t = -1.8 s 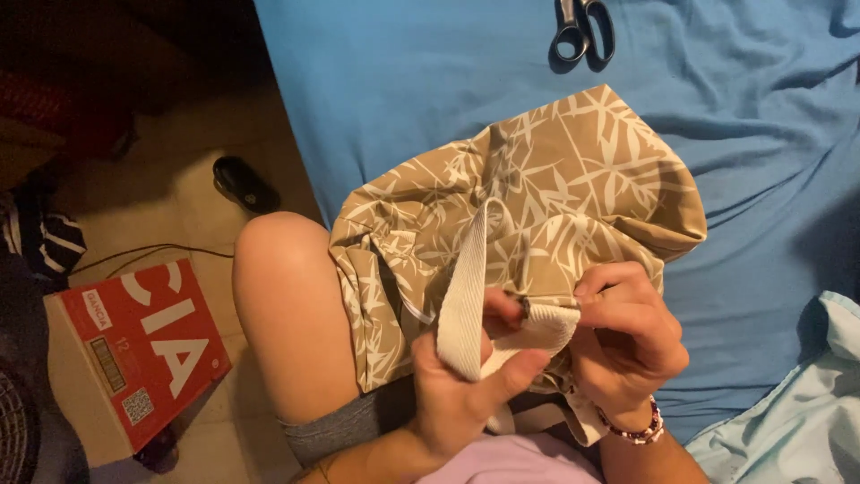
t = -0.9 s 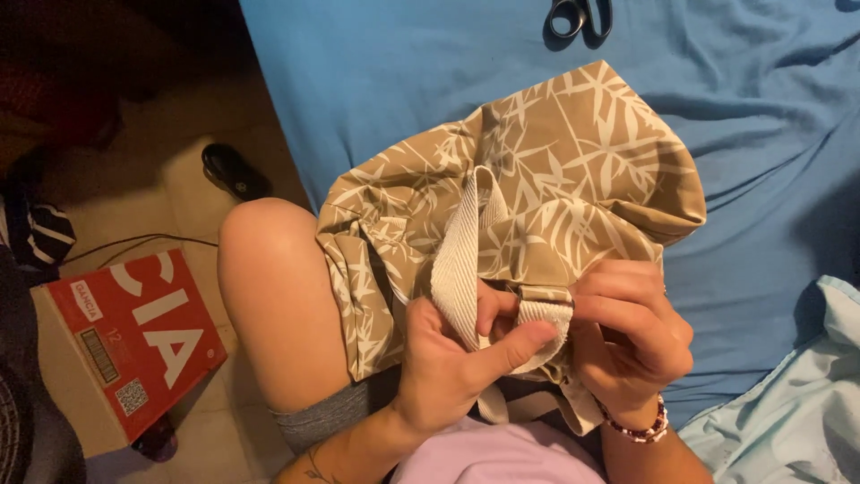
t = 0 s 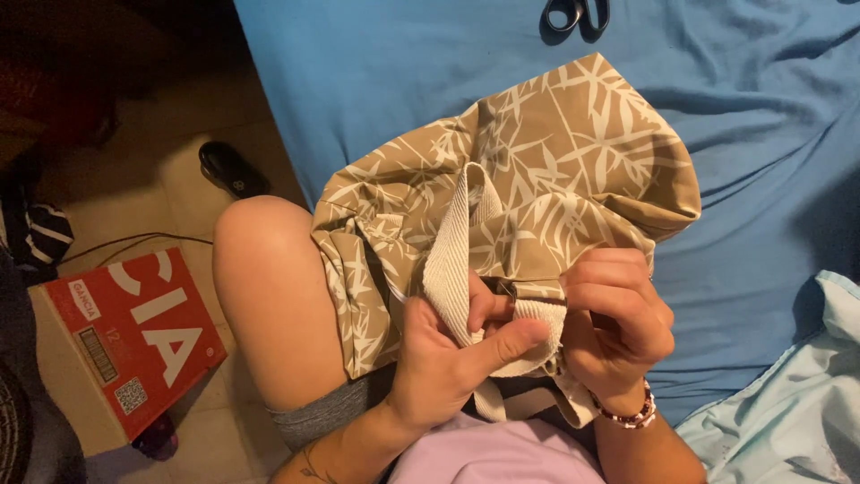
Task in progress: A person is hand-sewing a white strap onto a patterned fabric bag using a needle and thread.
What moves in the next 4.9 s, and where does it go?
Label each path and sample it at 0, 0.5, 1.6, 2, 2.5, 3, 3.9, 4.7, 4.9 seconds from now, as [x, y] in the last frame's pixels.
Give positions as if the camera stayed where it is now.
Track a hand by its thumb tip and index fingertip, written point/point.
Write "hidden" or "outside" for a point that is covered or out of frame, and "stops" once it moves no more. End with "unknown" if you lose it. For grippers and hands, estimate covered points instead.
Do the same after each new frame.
tan leaf-patterned bag with white straps: [508, 215] [507, 214] [505, 225] [504, 230] [494, 232] [491, 233] [489, 234] [488, 238] [487, 243]
sewing needle with white thread: hidden hidden hidden [663, 343] [569, 319] [581, 330] [575, 334] [567, 326] hidden
left hand: [539, 327]/[476, 335] [545, 334]/[478, 325] [530, 335]/[482, 345] [528, 348]/[477, 347] [528, 347]/[501, 340] [532, 355]/[504, 344] [529, 353]/[507, 341] [532, 379]/[508, 335] [499, 425]/[519, 314]
right hand: [568, 294]/[568, 301] [567, 310]/[571, 307] [570, 344]/[550, 330] [664, 360]/[691, 345] [600, 337]/[568, 331] [608, 350]/[692, 378] [574, 372]/[658, 411] [561, 363]/[607, 381] [574, 317]/[587, 302]

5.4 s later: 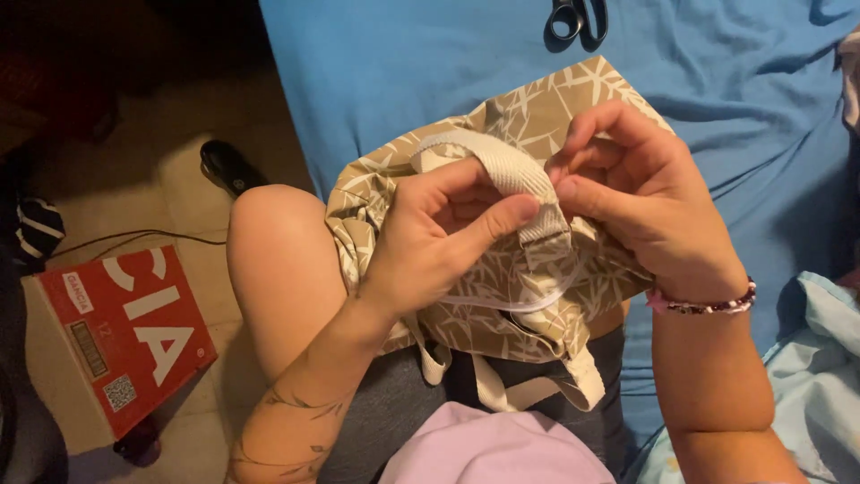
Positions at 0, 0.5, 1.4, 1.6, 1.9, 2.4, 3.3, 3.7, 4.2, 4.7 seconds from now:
sewing needle with white thread: hidden hidden hidden hidden hidden hidden [638, 242] [658, 222] [678, 254] [699, 253]
left hand: [534, 211]/[543, 184] [538, 241]/[537, 197] [540, 238]/[538, 196] [538, 236]/[540, 195] [540, 236]/[541, 195] [530, 229]/[525, 190] [535, 240]/[523, 202] [531, 239]/[516, 203] [531, 238]/[518, 203] [538, 247]/[524, 209]
right hand: [557, 185]/[570, 158] [559, 196]/[564, 213] [558, 191]/[560, 213] [564, 185]/[560, 211] [571, 195]/[575, 214] [570, 238]/[592, 218] [664, 234]/[663, 238] [699, 212]/[694, 223] [717, 248]/[716, 250] [726, 240]/[721, 245]

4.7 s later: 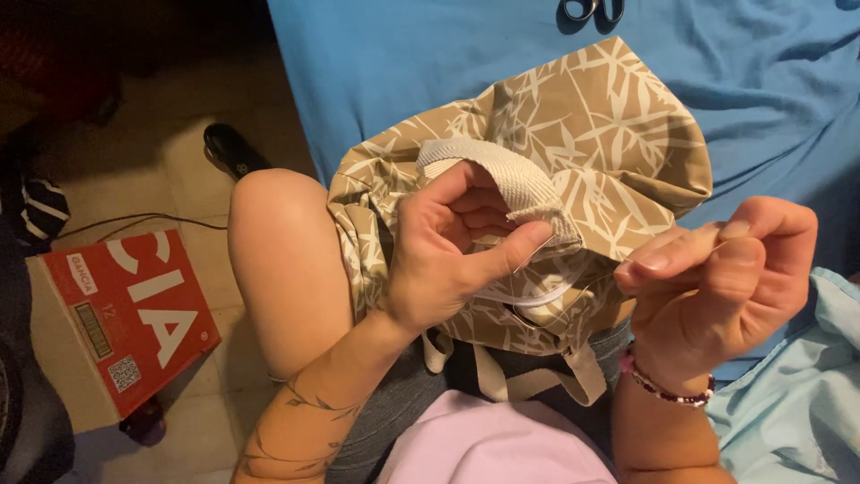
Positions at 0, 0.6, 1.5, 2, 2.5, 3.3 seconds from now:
sewing needle with white thread: [712, 245] [641, 247] [532, 252] [526, 252] hidden hidden
left hand: [544, 235]/[531, 195] [530, 222]/[508, 196] [538, 227]/[512, 197] [530, 226]/[487, 213] [520, 214]/[492, 186] [510, 212]/[482, 180]
right hand: [741, 232]/[735, 237] [501, 271]/[565, 264] [586, 276]/[583, 286] [555, 255]/[550, 257] outside/[815, 437] [532, 236]/[563, 217]

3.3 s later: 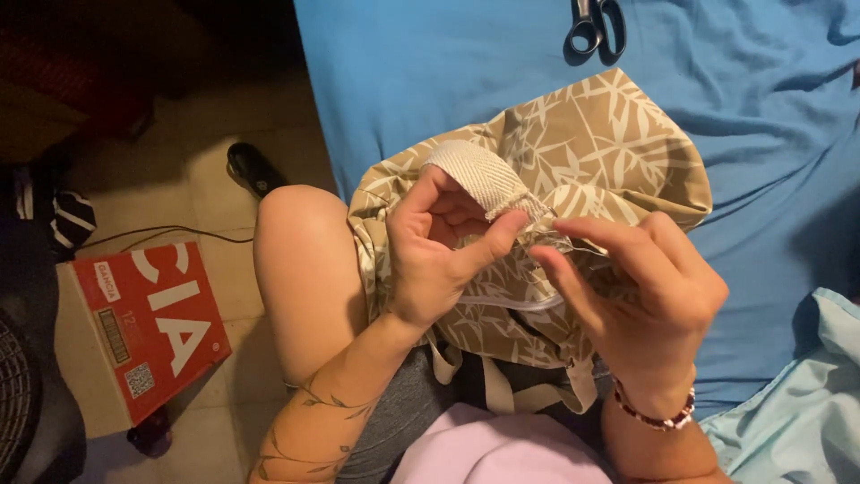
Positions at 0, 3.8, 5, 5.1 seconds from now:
tan leaf-patterned bag with white straps: [529, 215] [524, 278] [515, 219] [516, 224]
left hand: [520, 223]/[496, 194] outside/[365, 471] [570, 244]/[570, 250] [567, 252]/[564, 236]
right hand: [541, 246]/[569, 229] [618, 266]/[612, 278] [688, 239]/[676, 245] [747, 237]/[751, 152]

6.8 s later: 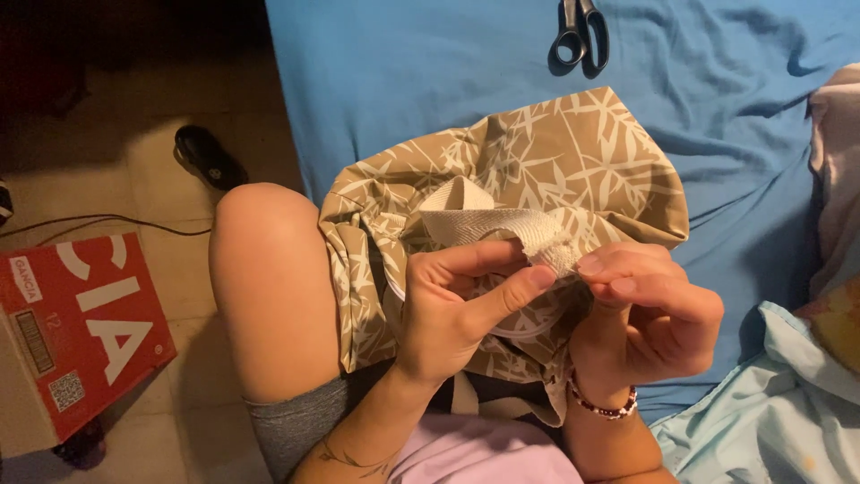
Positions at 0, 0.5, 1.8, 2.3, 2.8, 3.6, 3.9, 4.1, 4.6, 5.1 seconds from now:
tan leaf-patterned bag with white straps: [503, 230] [504, 229] [520, 234] [519, 229] [521, 230] [514, 238] stops
sewing needle with white thread: [578, 276] [573, 275] hidden hidden [591, 321] [613, 312] hidden hidden hidden hidden
left hand: [546, 278]/[537, 264] [547, 276]/[536, 264] [536, 401]/[524, 386] [554, 380]/[545, 372] [563, 367]/[545, 361] [559, 369]/[529, 372] [555, 371]/[517, 377] [555, 368]/[529, 371] [554, 370]/[523, 373] [545, 366]/[518, 368]
right hand: [617, 281]/[628, 291] [613, 281]/[617, 291] [594, 329]/[587, 320] [572, 328]/[585, 310] [602, 322]/[605, 309] [650, 291]/[635, 290] [641, 311]/[595, 300] [612, 325]/[584, 305] [579, 307]/[575, 292] [601, 333]/[567, 297]

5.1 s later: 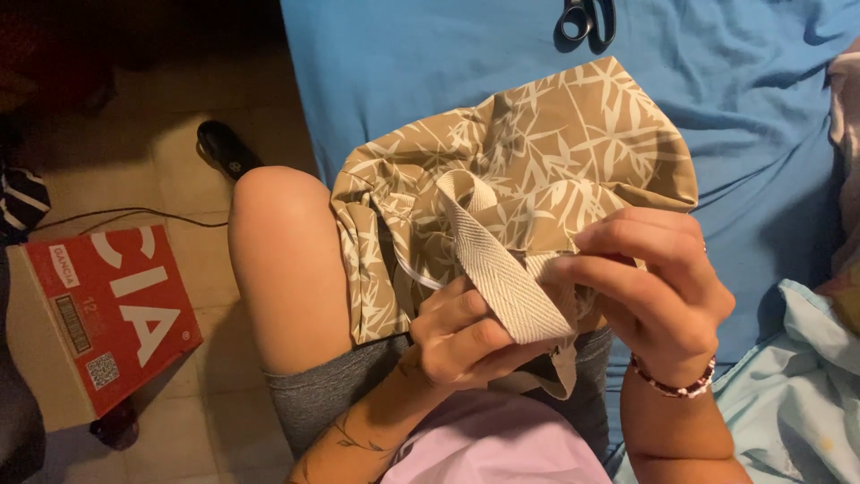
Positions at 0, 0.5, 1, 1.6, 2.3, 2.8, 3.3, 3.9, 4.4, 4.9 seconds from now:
tan leaf-patterned bag with white straps: [513, 202] [524, 216] [518, 201] [519, 193] [519, 190] [516, 192] [516, 192] [515, 201] [511, 213] [522, 214]
left hand: [547, 328]/[520, 329] [547, 232]/[541, 200] [544, 210]/[546, 180] [546, 212]/[546, 185] [547, 216]/[551, 189] [546, 223]/[552, 196] [540, 218]/[546, 191] [531, 220]/[528, 200] [498, 195]/[489, 195] [497, 198]/[480, 202]
right hand: [598, 288]/[567, 258] [571, 185]/[560, 187] [560, 171]/[557, 192] [569, 172]/[558, 192] [580, 197]/[562, 201] [584, 199]/[565, 211] [576, 206]/[605, 196] [561, 244]/[567, 237] [835, 378]/[840, 394] [631, 199]/[617, 200]

